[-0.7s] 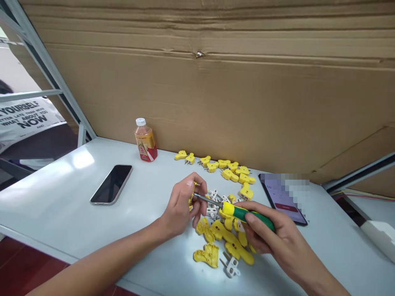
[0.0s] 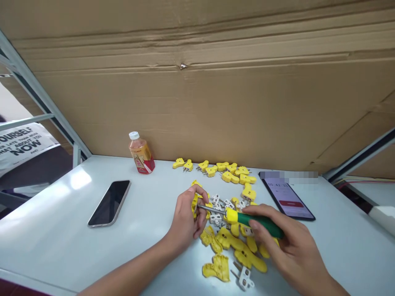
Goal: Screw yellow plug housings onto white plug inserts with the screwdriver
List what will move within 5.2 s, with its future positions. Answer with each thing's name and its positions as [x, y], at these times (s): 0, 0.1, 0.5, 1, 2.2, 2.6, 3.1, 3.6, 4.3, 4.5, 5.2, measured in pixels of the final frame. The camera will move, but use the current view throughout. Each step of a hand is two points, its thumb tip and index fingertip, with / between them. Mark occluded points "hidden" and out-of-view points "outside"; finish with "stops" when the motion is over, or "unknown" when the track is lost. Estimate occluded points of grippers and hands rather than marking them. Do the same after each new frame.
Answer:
green and yellow screwdriver: [241, 218] [237, 218] [238, 215] [240, 213] [244, 210] [244, 208] [241, 213] [236, 216] [236, 218] [236, 231] [236, 229]
left hand: [197, 182]/[203, 202] [197, 181]/[202, 200] [199, 182]/[204, 200] [199, 184]/[204, 200] [205, 185]/[209, 202] [203, 182]/[206, 198] [202, 182]/[207, 199] [199, 179]/[202, 201] [196, 181]/[203, 204] [196, 184]/[202, 208] [198, 183]/[202, 207]
right hand: [247, 219]/[240, 215] [249, 224]/[244, 219] [249, 213]/[244, 218] [251, 206]/[242, 211] [250, 207]/[250, 200] [257, 207]/[249, 207] [250, 213]/[245, 209] [244, 213]/[235, 207] [243, 217]/[234, 210] [240, 227]/[227, 225] [235, 232]/[229, 231]

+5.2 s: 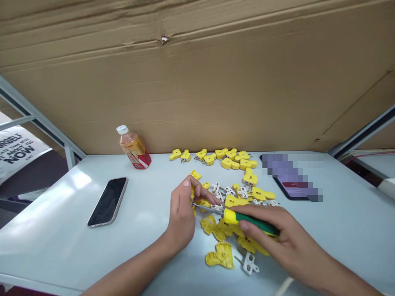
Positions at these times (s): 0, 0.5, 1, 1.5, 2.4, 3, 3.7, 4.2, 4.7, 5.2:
green and yellow screwdriver: [237, 219] [237, 216] [235, 209] [234, 204] [245, 196] [247, 196] [251, 202] [246, 201] [255, 193] [254, 196]
yellow plug housing: [193, 201] [191, 201] [189, 195] [188, 194] [193, 196] [218, 194] [231, 193] [228, 195] [227, 195] [224, 193]
left hand: [192, 174]/[199, 200] [190, 174]/[197, 199] [189, 172]/[195, 192] [189, 171]/[195, 192] [187, 174]/[200, 192] [206, 169]/[219, 180] [237, 177]/[241, 180] [231, 176]/[240, 183] [225, 176]/[241, 184] [222, 176]/[236, 179]
right hand: [236, 222]/[229, 220] [240, 205]/[235, 209] [242, 207]/[236, 204] [247, 207]/[243, 199] [264, 191]/[259, 185] [220, 196]/[229, 208] [257, 215]/[249, 214] [242, 207]/[243, 213] [235, 197]/[247, 203] [234, 199]/[243, 206]

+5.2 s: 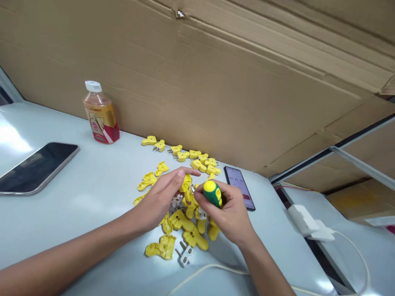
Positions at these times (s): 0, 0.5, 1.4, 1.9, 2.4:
green and yellow screwdriver: [211, 194] [215, 191] [221, 191] [217, 187] [217, 187]
yellow plug housing: [186, 185] [192, 188] [197, 186] [197, 191] [198, 190]
left hand: [190, 168]/[201, 176] [199, 176]/[206, 183] [208, 178]/[206, 183] [210, 177]/[204, 188] [209, 177]/[204, 185]
right hand: [194, 193]/[199, 202] [195, 193]/[201, 197] [196, 187]/[201, 200] [198, 189]/[201, 196] [199, 187]/[205, 199]

